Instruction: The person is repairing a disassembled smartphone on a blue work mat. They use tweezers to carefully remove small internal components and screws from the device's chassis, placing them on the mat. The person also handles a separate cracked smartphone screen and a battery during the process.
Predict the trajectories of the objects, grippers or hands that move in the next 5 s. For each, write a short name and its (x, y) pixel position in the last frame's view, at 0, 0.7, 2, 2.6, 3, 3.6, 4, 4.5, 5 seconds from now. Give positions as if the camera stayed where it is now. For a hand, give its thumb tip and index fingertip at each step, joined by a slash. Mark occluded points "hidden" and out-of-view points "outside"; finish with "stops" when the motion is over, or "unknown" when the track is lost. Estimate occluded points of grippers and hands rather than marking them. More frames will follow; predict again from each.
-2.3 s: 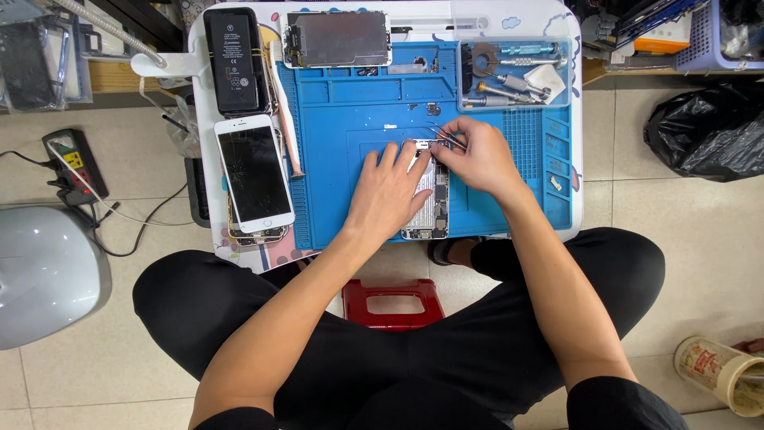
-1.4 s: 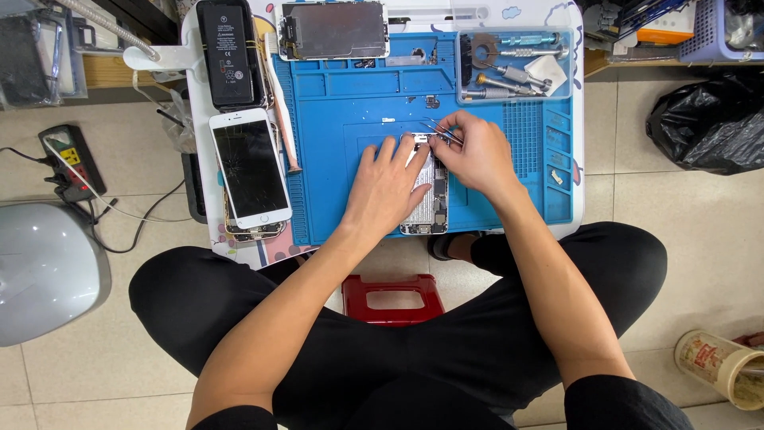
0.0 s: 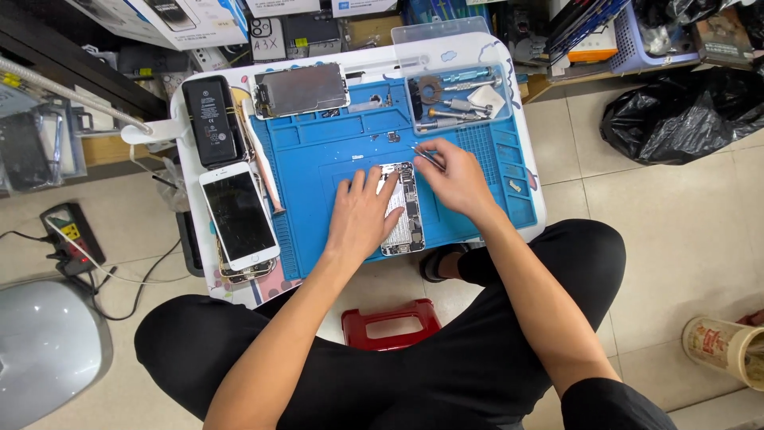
curved metal tweezers: (432, 159) (446, 181) (439, 181) (439, 183) (438, 183) (438, 183) (442, 186) (425, 201) (423, 198)
right hand: (419, 160)/(416, 153) (440, 178)/(437, 179) (433, 180)/(432, 180) (434, 181)/(433, 179) (433, 183)/(432, 180) (432, 183)/(431, 180) (434, 183)/(432, 177) (423, 203)/(423, 205) (424, 205)/(425, 198)

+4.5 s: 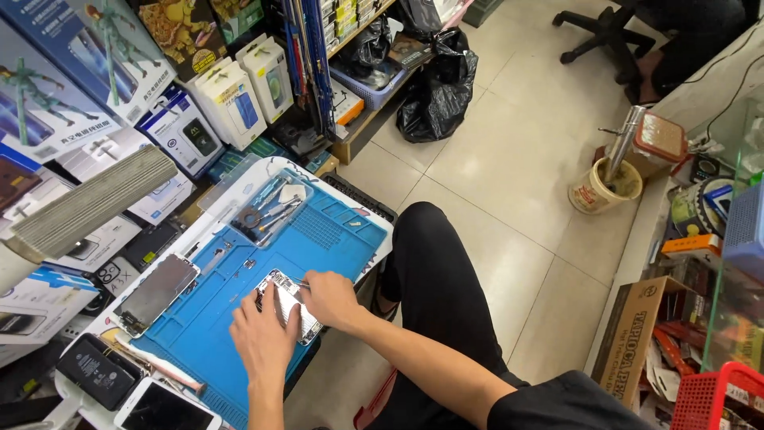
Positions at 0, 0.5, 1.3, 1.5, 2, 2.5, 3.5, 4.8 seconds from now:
curved metal tweezers: (306, 285) (303, 285) (281, 274) (279, 273) (276, 267) (276, 262) (275, 268) (267, 274)
left hand: (295, 306)/(269, 285) (297, 306)/(269, 288) (296, 304)/(269, 288) (295, 302)/(269, 289) (292, 301)/(264, 290) (294, 305)/(266, 292) (295, 308)/(266, 294) (285, 319)/(253, 303)
right hand: (303, 288)/(309, 289) (305, 289)/(307, 283) (277, 281)/(275, 274) (275, 282)/(274, 277) (269, 279)/(268, 273) (272, 275)/(267, 273) (268, 286)/(269, 276) (266, 278)/(256, 281)

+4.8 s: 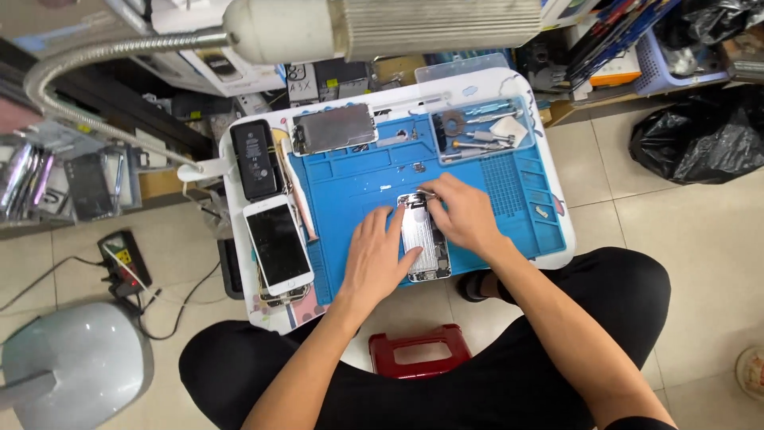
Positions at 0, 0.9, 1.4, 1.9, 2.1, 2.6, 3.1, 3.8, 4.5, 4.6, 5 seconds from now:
curved metal tweezers: (434, 195) (425, 190) (426, 187) (427, 188) (428, 187) (428, 186) (428, 186) (426, 186) (410, 171) (406, 172) (388, 165)
left hand: (418, 248)/(403, 209) (420, 245)/(401, 206) (420, 245)/(400, 205) (420, 245)/(400, 205) (416, 246)/(399, 206) (400, 235)/(392, 202) (403, 227)/(400, 203) (402, 227)/(400, 203) (402, 228)/(397, 201) (401, 228)/(396, 202) (410, 235)/(392, 216)
right hand: (432, 198)/(420, 192) (414, 198)/(410, 192) (411, 197)/(411, 194) (410, 198)/(411, 195) (410, 197)/(411, 194) (410, 197)/(412, 194) (411, 196)/(411, 193) (411, 195)/(409, 192) (411, 168)/(400, 159) (399, 168)/(394, 158) (367, 170)/(366, 170)

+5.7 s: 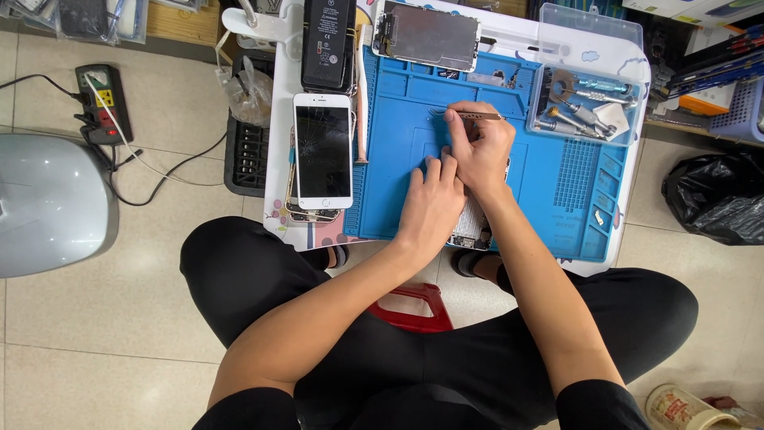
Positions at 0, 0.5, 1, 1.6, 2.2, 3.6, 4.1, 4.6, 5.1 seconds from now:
curved metal tweezers: (475, 115) (473, 116) (535, 158) (555, 214) (559, 199) (590, 221) (592, 201) (577, 167) (576, 169)
tiny phone component: hidden hidden hidden (508, 191) (477, 168) (469, 172) (483, 181) (464, 166) (497, 173)
left hand: (460, 191)/(449, 177) (463, 198)/(449, 178) (473, 202)/(463, 164) (498, 181)/(504, 184) (479, 152)/(482, 163) (467, 171)/(466, 161) (482, 174)/(483, 172) (461, 162)/(460, 155) (495, 169)/(497, 163)
right hand: (452, 107)/(449, 109) (450, 108)/(447, 109) (507, 145)/(506, 145) (533, 198)/(531, 198) (541, 186)/(533, 182) (568, 206)/(567, 193) (577, 202)/(562, 197) (557, 170)/(544, 161) (562, 174)/(552, 165)

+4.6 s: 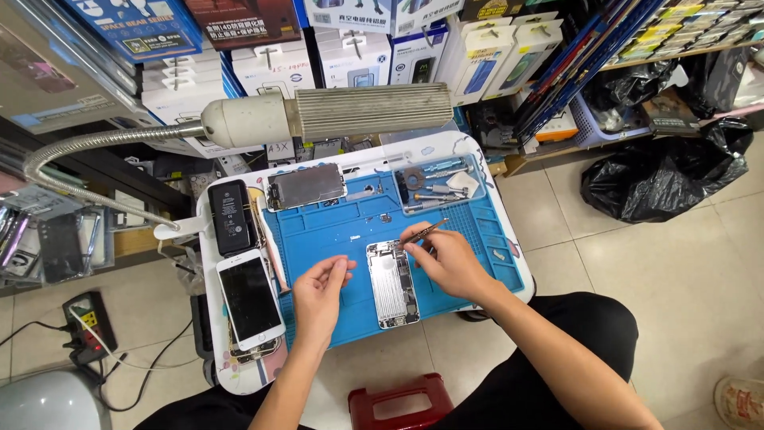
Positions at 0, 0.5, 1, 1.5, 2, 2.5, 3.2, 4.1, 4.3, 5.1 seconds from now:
curved metal tweezers: (423, 233) (419, 236) (417, 228) (416, 236) (407, 237) (400, 222) (432, 227) (415, 235) (402, 249) (392, 252)
tiny phone component: (351, 264) (375, 259) (367, 269) (354, 259) (374, 253) (367, 248) (373, 251) (369, 245) (373, 246) (367, 241)
left hand: (344, 263)/(347, 257) (371, 258)/(374, 252) (358, 268)/(363, 263) (340, 252)/(351, 252) (360, 246)/(369, 249) (347, 238)/(356, 241) (350, 234)/(361, 244) (349, 231)/(362, 237) (354, 232)/(365, 238) (358, 235)/(373, 241)
right hand: (409, 241)/(400, 238) (411, 243)/(403, 239) (409, 236)/(398, 232) (407, 243)/(396, 241) (392, 245)/(386, 240) (379, 225)/(368, 229) (410, 225)/(402, 226) (388, 232)/(385, 227) (383, 247)/(378, 244) (378, 245)/(370, 249)

